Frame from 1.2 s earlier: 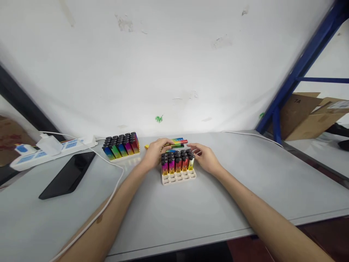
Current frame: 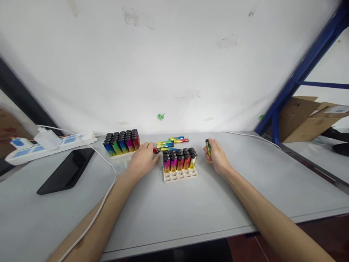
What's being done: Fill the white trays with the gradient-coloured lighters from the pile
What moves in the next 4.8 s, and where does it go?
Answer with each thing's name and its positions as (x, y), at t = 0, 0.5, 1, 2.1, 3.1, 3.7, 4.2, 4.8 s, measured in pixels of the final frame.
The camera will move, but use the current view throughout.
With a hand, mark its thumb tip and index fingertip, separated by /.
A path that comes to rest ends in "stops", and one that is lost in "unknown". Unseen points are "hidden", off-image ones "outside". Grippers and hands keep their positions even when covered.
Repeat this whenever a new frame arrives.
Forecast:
green-gold gradient lighter: (209, 148) (203, 151) (205, 148) (206, 149) (167, 167) stops
red-gold gradient lighter: (155, 151) (155, 154) (158, 156) (158, 149) (165, 146) (170, 148) (177, 148) (181, 146)
left hand: (158, 154)/(156, 149) (159, 153)/(157, 154) (154, 157)/(161, 157) (157, 154)/(158, 151) (162, 150)/(167, 146) (162, 152)/(170, 148) (163, 156)/(171, 150) (169, 152)/(173, 148)
right hand: (208, 138)/(206, 143) (202, 141)/(195, 147) (202, 140)/(202, 148) (208, 138)/(201, 149) (167, 169)/(171, 168) (191, 142)/(187, 143) (195, 138)/(181, 147) (192, 140)/(184, 144)

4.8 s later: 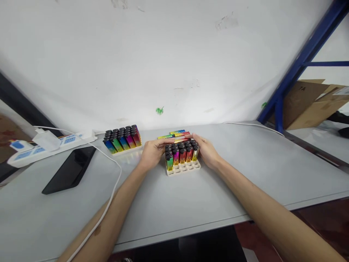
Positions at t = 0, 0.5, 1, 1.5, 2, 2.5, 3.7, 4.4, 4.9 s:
red-gold gradient lighter: (183, 140) (208, 138) (209, 140) (206, 142) (207, 143) (205, 141) (178, 160) stops
left hand: (170, 146)/(175, 142) (163, 152)/(169, 142) (163, 152)/(165, 142) (163, 153)/(166, 140) unknown
right hand: (194, 132)/(186, 137) (205, 133)/(206, 132) (211, 127)/(204, 141) (205, 136)/(204, 145) (206, 134)/(206, 145) (204, 132)/(204, 138) (179, 156)/(179, 154) (178, 155)/(181, 157) (185, 131)/(181, 126)

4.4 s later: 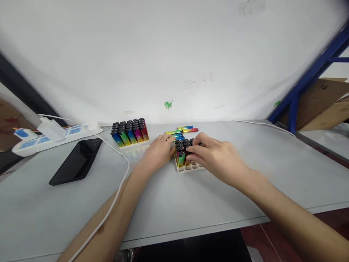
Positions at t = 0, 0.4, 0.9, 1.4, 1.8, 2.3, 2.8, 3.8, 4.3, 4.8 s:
red-gold gradient lighter: (191, 130) (190, 130) (197, 136) (204, 139) (201, 136) (209, 134) (218, 132) (217, 134) (220, 134) (197, 158)
blue-gold gradient lighter: (186, 127) (186, 127) (201, 134) (211, 140) (212, 145) (214, 154) stops
right hand: (192, 151)/(193, 153) (194, 126)/(190, 121) (201, 137)/(201, 134) (206, 143)/(206, 140) (205, 137)/(205, 137) unknown

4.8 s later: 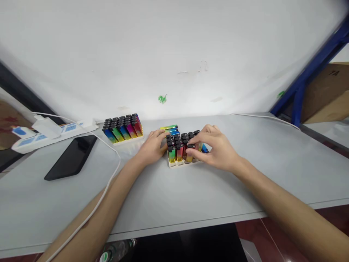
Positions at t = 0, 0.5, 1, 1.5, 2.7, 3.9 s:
blue-gold gradient lighter: (204, 148) (204, 148) (204, 148) (207, 149) (215, 130) (216, 131)
right hand: (188, 150)/(189, 146) (187, 149)/(187, 143) (202, 130)/(199, 131) (204, 143)/(209, 145) (216, 118)/(207, 127) (214, 120)/(216, 136)

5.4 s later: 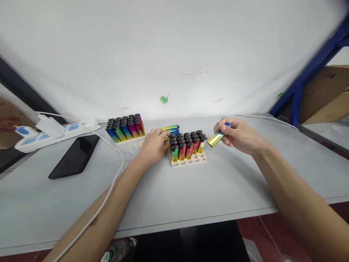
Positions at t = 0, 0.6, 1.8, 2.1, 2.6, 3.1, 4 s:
blue-gold gradient lighter: (218, 136) (202, 146) (197, 150) stops
blue-gold gradient lighter: (172, 135) (172, 135) (173, 134) (177, 131) (185, 134) (207, 132) (218, 131)
blue-gold gradient lighter: (173, 130) (173, 130) (173, 130) (173, 130) (173, 130) (173, 130) (165, 140)
left hand: (167, 143)/(170, 138) (167, 143)/(170, 140) (167, 139)/(170, 136) (168, 133)/(171, 133) (171, 140)/(177, 134) (165, 140)/(170, 134) (167, 142)/(167, 141)
right hand: (219, 126)/(218, 132) (202, 143)/(204, 139) (194, 150)/(198, 144) (211, 124)/(210, 128) (199, 140)/(190, 136) (208, 125)/(207, 124) (216, 121)/(213, 128)

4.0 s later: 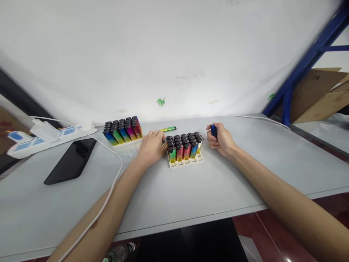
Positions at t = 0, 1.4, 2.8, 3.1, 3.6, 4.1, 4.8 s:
blue-gold gradient lighter: (214, 132) (203, 146) (201, 149) stops
blue-gold gradient lighter: (163, 142) (165, 138) (167, 138) (166, 139) (192, 134) (213, 128) (210, 130)
green-gold gradient lighter: (168, 129) (168, 129) (168, 129) (168, 129) (168, 129) (169, 131) (165, 139)
left hand: (165, 143)/(165, 143) (165, 142)/(169, 137) (165, 142)/(172, 140) (166, 144)/(171, 136) (166, 143)/(172, 136) (165, 144)/(169, 133) (165, 144)/(167, 142)
right hand: (212, 122)/(209, 129) (205, 144)/(207, 141) (205, 145)/(207, 145) (199, 137)/(194, 136) (196, 142)/(192, 143) (211, 114)/(211, 119) (210, 117)/(206, 131)

